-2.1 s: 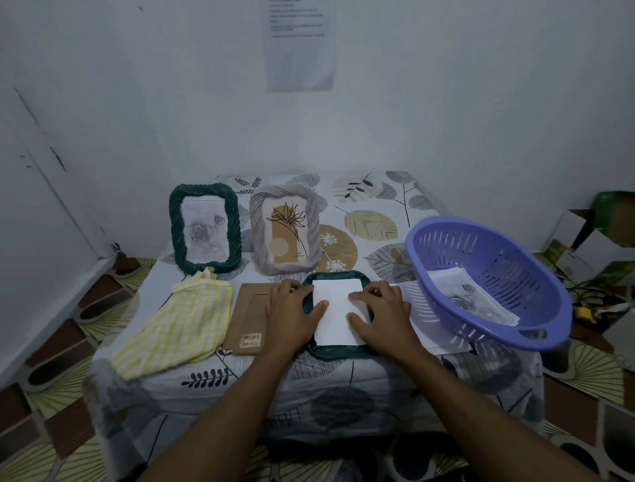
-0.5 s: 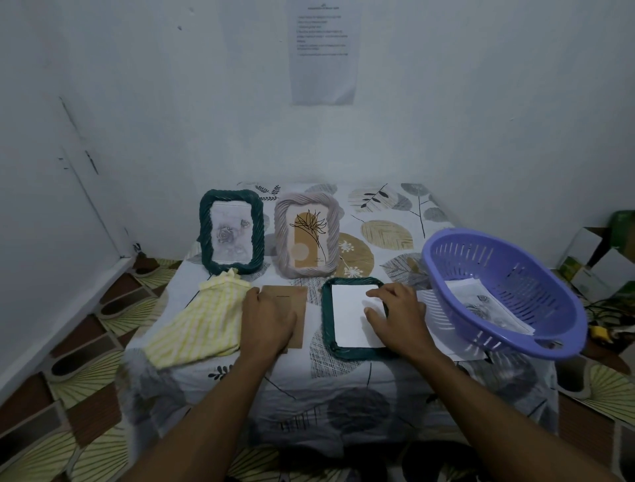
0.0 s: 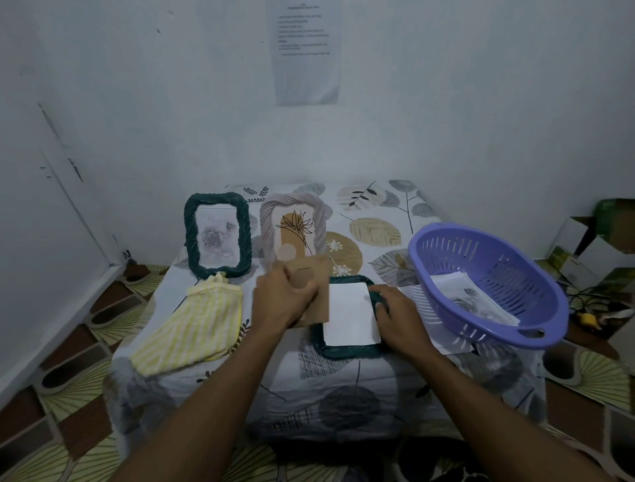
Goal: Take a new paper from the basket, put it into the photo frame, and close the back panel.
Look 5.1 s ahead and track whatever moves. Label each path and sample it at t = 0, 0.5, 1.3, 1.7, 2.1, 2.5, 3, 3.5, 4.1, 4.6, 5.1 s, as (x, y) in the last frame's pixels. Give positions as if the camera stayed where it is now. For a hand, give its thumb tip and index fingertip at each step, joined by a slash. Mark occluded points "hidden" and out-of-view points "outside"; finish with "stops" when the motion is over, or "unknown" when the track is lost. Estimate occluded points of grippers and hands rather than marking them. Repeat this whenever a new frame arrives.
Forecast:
brown cardboard back panel: (302, 291) (350, 308) (349, 312) stops
left hand: (315, 281)/(293, 280) (360, 295)/(334, 289) (360, 298)/(332, 295) (359, 301)/(333, 299) (362, 305)/(335, 302) (332, 304)/(334, 298) (334, 314)/(329, 293) (327, 316)/(326, 295) (317, 339)/(316, 325) (322, 319)/(318, 313) (335, 300)/(323, 275)
right hand: (381, 303)/(369, 288) (390, 312)/(371, 302) (388, 308)/(373, 301) (389, 308)/(374, 304) (390, 309)/(374, 303) (370, 314)/(368, 304) (367, 316)/(368, 304) (365, 320)/(368, 305) (365, 319)/(369, 305) (363, 315)/(368, 305) (357, 293)/(361, 275)

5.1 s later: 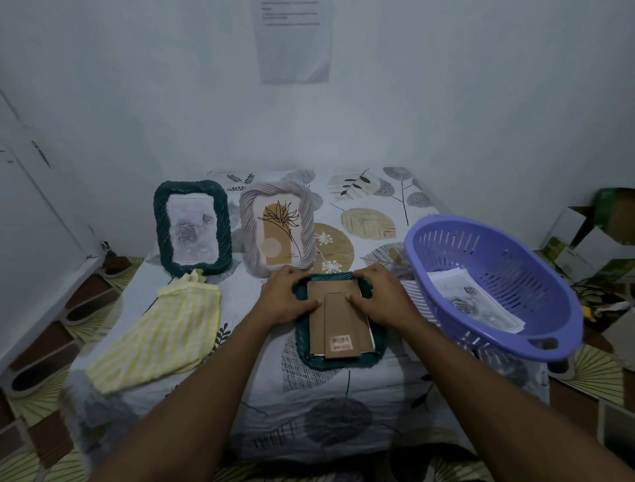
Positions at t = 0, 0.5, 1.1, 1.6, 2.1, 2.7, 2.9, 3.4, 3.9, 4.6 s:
green twisted-rim photo frame: (339, 321) (339, 322) (338, 326) (336, 329) stops
brown cardboard back panel: (338, 318) (338, 320) (337, 323) (335, 326) stops
left hand: (323, 301)/(310, 273) (321, 301)/(311, 276) (314, 302)/(308, 282) (304, 292)/(305, 284) (301, 286)/(303, 281) (303, 292)/(306, 280) (302, 306)/(299, 288) (317, 372)/(294, 345) (313, 374)/(301, 362) (312, 372)/(307, 359)
right hand: (347, 293)/(352, 272) (344, 292)/(351, 270) (342, 296)/(349, 278) (339, 298)/(346, 279) (340, 300)/(346, 280) (339, 301)/(346, 282) (340, 300)/(346, 281) (367, 361)/(374, 344) (362, 372)/(370, 355) (362, 371)/(367, 354)

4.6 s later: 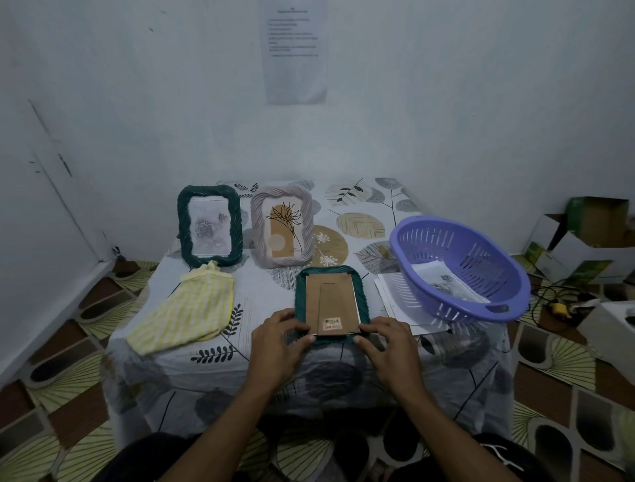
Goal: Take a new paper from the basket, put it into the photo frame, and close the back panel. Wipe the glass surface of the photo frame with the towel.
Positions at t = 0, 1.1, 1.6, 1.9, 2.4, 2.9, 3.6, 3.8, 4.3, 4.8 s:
green twisted-rim photo frame: (331, 304) (330, 306) (333, 300) (309, 280) (304, 276) (306, 291) (324, 291) (324, 291) (335, 281) (329, 281)
yellow checked towel: (190, 311) (190, 311) (190, 311) (190, 311) (190, 311) (189, 312) (228, 297) (229, 298) (229, 302) (241, 298)
left hand: (313, 337)/(309, 328) (309, 312)/(302, 298) (328, 299)/(321, 282) (331, 262)/(325, 249) (276, 271)/(286, 256) (215, 275)/(214, 273) (308, 282)/(314, 265) (314, 283)/(315, 262) (318, 296)/(320, 278) (328, 298)/(327, 267)
right hand: (355, 337)/(359, 324) (361, 312)/(368, 302) (366, 279)/(359, 278) (368, 237)/(340, 239) (324, 267)/(320, 262) (322, 274)/(319, 268) (345, 269)/(335, 266) (345, 267)/(337, 263) (357, 259)/(350, 253) (353, 260)/(343, 254)

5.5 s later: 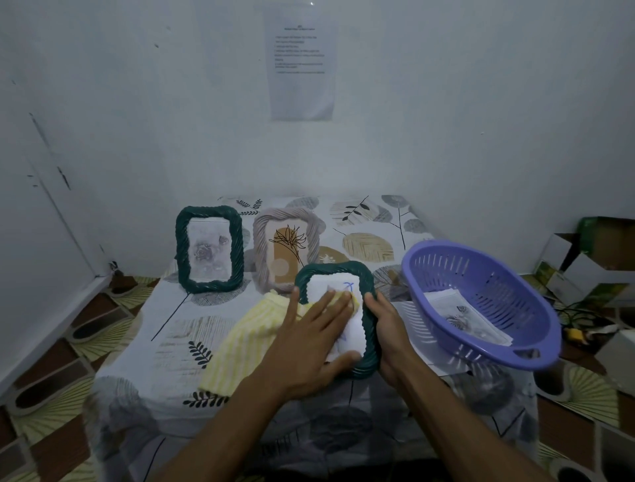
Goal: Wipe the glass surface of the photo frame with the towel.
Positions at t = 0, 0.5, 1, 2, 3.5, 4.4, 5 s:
green twisted-rim photo frame: (336, 320) (343, 324) (345, 314) (332, 312) (350, 319) (342, 292) (367, 246)
yellow checked towel: (253, 342) (256, 343) (252, 347) (230, 355) (230, 346) (185, 346) (185, 346)
left hand: (359, 348)/(353, 297) (353, 358)/(363, 327) (336, 355)/(353, 335) (321, 327)/(319, 290) (276, 342)/(269, 335) (298, 264)/(317, 272) (336, 220)/(350, 230)
right hand: (363, 294)/(353, 285) (368, 301)/(358, 292) (372, 293)/(361, 285) (359, 290)/(349, 279) (378, 295)/(379, 289) (371, 271)/(359, 263) (404, 201)/(390, 216)

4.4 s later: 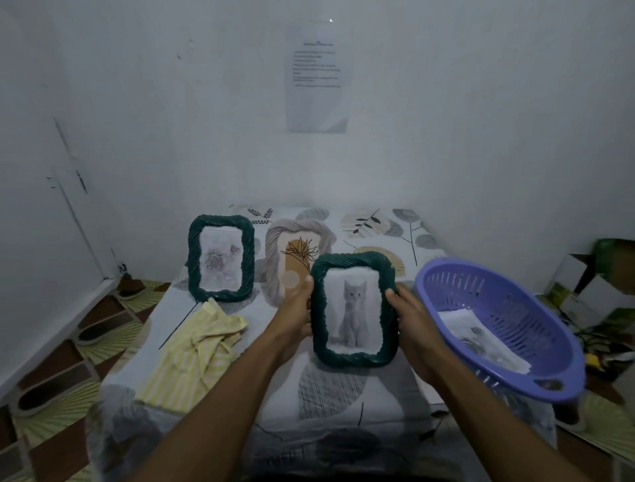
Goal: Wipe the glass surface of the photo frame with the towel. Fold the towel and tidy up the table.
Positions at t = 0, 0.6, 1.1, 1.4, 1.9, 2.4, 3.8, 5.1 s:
green twisted-rim photo frame: (354, 309) (395, 245) (394, 252) (391, 253) (382, 276) stops
yellow checked towel: (192, 358) (192, 358) (192, 358) (192, 358) (192, 358) (192, 358) (321, 333) (360, 340)
left hand: (310, 278)/(329, 287) (349, 235)/(363, 245) (353, 239)/(355, 251) (354, 238)/(353, 242) (352, 303)/(354, 291) (348, 352)/(341, 336) (290, 229)/(310, 227) (322, 315)/(313, 321)
right hand: (385, 289)/(373, 280) (419, 218)/(404, 233) (405, 237)/(400, 245) (401, 236)/(399, 235) (420, 280)/(419, 270) (408, 312)/(402, 294) (323, 294)/(315, 304) (396, 267)/(408, 237)

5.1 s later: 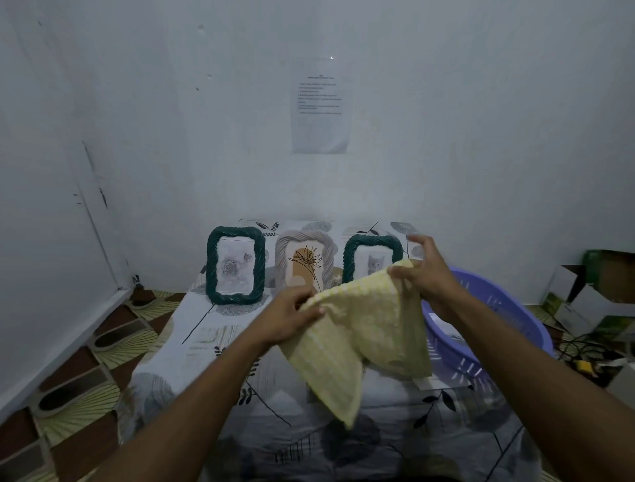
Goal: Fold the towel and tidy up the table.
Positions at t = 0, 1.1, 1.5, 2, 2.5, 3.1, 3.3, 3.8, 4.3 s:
yellow checked towel: (359, 331) (325, 306) (318, 322) (318, 327) (315, 320) (313, 326) (315, 312) (313, 276) (312, 355)
left hand: (326, 308)/(319, 313) (282, 260)/(280, 267) (314, 266)/(314, 269) (321, 277)/(320, 272) (313, 282)/(315, 269) (280, 276)/(290, 280) (291, 286)/(289, 272) (287, 261)/(289, 250) (286, 341)/(283, 339)
right hand: (389, 268)/(399, 243) (378, 260)/(380, 265) (333, 276)/(338, 282) (326, 278)/(326, 272) (346, 286)/(341, 258) (340, 288)/(341, 279) (340, 280)/(337, 266) (345, 259)/(338, 246) (338, 339)/(336, 339)

